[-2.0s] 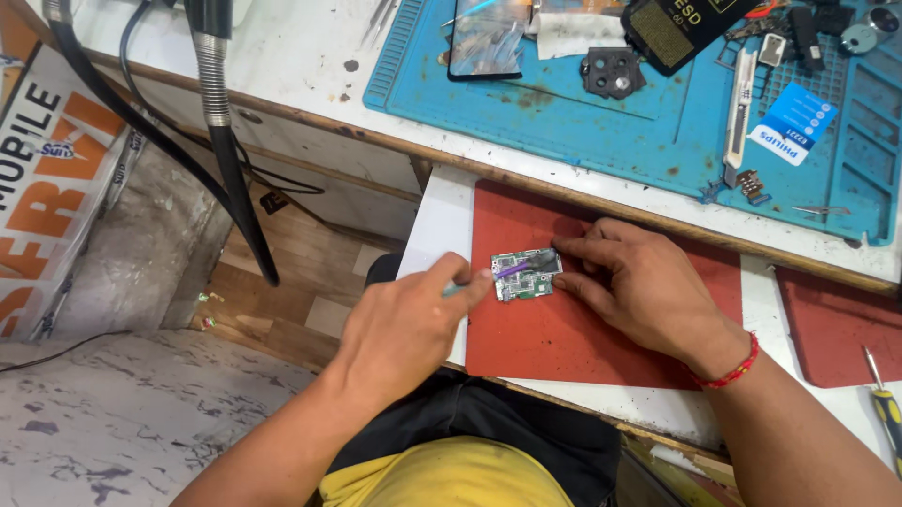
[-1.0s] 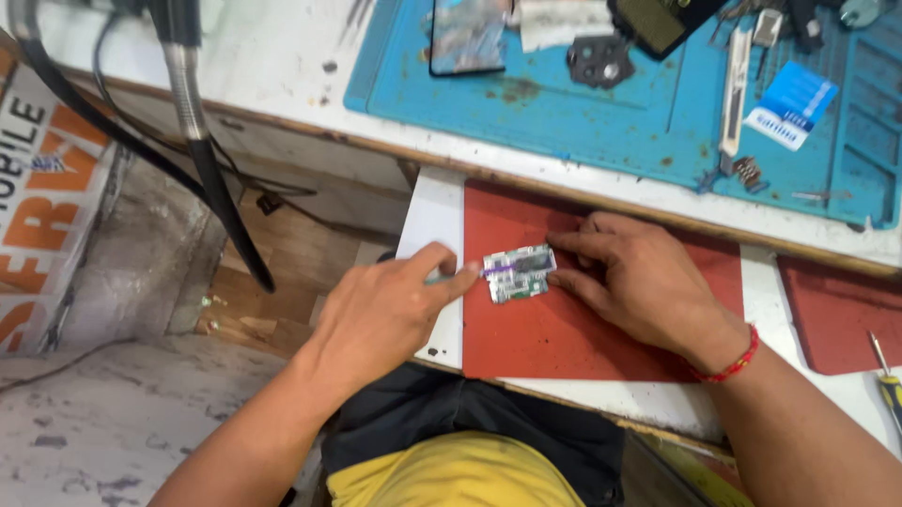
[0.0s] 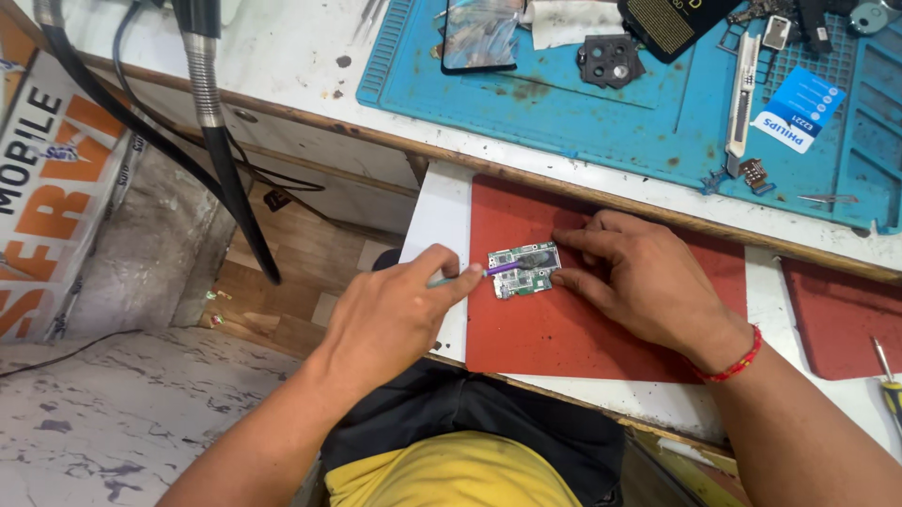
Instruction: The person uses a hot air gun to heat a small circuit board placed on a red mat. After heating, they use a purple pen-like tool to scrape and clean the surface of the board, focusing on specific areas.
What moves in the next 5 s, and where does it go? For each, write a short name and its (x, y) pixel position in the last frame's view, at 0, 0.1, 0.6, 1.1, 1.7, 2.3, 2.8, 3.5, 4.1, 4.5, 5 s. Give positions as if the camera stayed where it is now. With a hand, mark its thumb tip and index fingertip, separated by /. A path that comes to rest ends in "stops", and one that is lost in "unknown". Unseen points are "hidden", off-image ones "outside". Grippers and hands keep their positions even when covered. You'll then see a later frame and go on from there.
purple toothbrush: (488, 272) (488, 291) (477, 293) (476, 278) (483, 298) (469, 284) (473, 289) (481, 294) (494, 289) (495, 293) (481, 298)
left hand: (442, 299)/(482, 279) (440, 305)/(479, 285) (428, 314)/(467, 289) (429, 313)/(468, 283) (429, 316)/(472, 288) (430, 328)/(463, 292) (443, 332)/(473, 294) (433, 330)/(459, 290) (454, 335)/(476, 289) (447, 339)/(476, 290) (434, 332)/(470, 294)
right hand: (561, 280)/(559, 240) (561, 280)/(555, 241) (565, 276)/(550, 236) (564, 274)/(547, 234) (551, 299)/(539, 249) (555, 297)/(544, 250) (551, 295)/(539, 247) (556, 295)/(541, 247) (551, 300)/(549, 244) (553, 298)/(552, 231) (555, 299)/(550, 244)

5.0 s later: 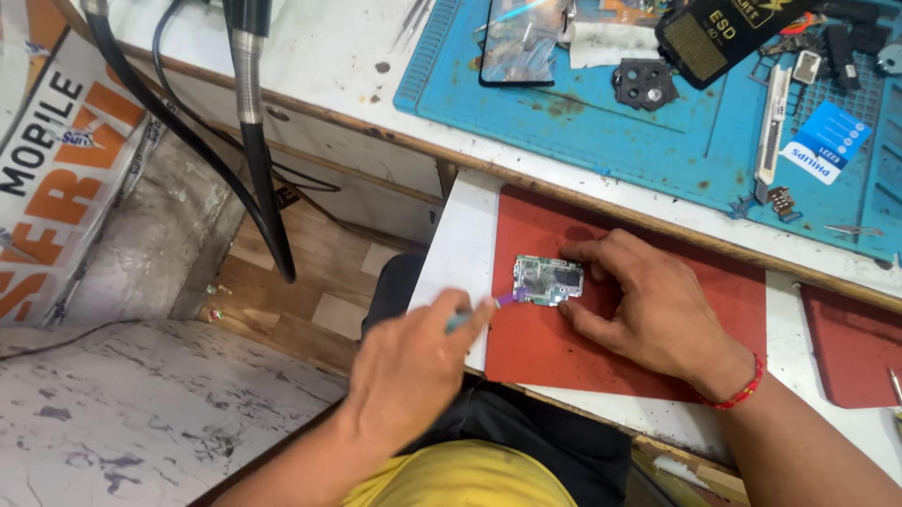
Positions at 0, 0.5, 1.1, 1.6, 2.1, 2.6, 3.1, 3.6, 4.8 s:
purple toothbrush: (500, 301) (510, 290) (625, 281) (543, 310) (537, 303) (547, 318) (570, 309) (583, 322) (571, 312)
small green circuit board: (547, 280) (545, 281) (530, 272) (535, 281) (543, 276) (544, 288) (546, 287) (541, 291) (548, 282)
left hand: (451, 332)/(490, 297) (476, 330)/(487, 302) (522, 340)/(515, 308) (532, 315)/(501, 271) (530, 319)/(496, 264) (526, 327)/(503, 271) (531, 328)/(507, 277) (528, 321)/(509, 271) (535, 321)/(515, 278)
right hand: (572, 306)/(569, 252) (563, 313)/(572, 268) (632, 331)/(628, 314) (574, 364)/(542, 290) (578, 361)/(542, 285) (588, 385)/(550, 298) (599, 366)/(577, 291) (614, 394)/(602, 318) (602, 379)/(578, 302)

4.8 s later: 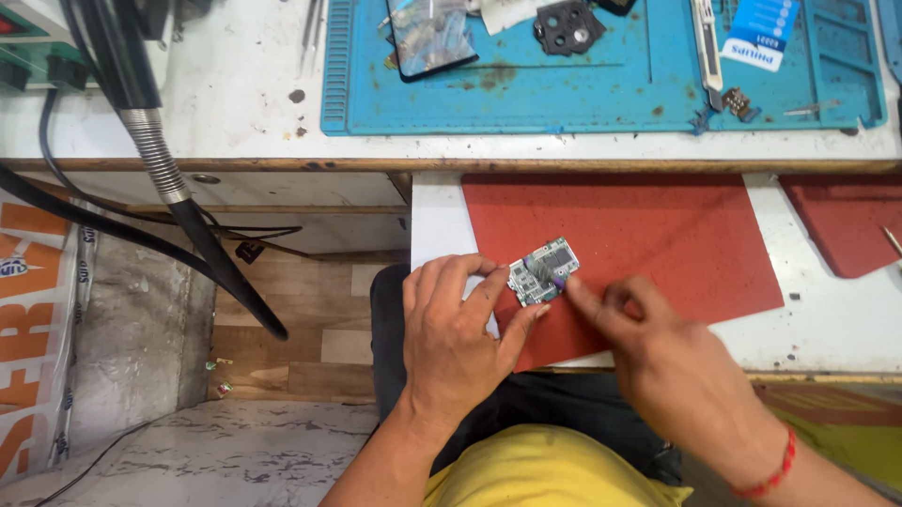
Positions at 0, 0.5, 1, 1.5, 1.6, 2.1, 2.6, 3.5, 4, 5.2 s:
purple toothbrush: (568, 289) (570, 286) (537, 278) (560, 294) (589, 274) (611, 268) (600, 258) (596, 298) (579, 299) (577, 283)
small green circuit board: (543, 272) (538, 276) (536, 270) (538, 278) (538, 281) (547, 285) (545, 288) (540, 286) (550, 281) (560, 279)
left hand: (540, 312)/(507, 276) (541, 316)/(504, 274) (535, 315)/(502, 274) (536, 313)/(507, 278) (537, 318)/(504, 273) (541, 325)/(508, 272) (545, 324)/(504, 274) (542, 319)/(503, 268) (546, 312)/(507, 261) (546, 316)/(517, 260)
right hand: (617, 343)/(572, 277) (612, 326)/(570, 268) (595, 332)/(547, 280) (609, 342)/(562, 289) (636, 326)/(595, 269) (657, 317)/(618, 261) (641, 303)/(604, 252) (634, 344)/(589, 287) (626, 341)/(577, 293) (626, 329)/(574, 270)

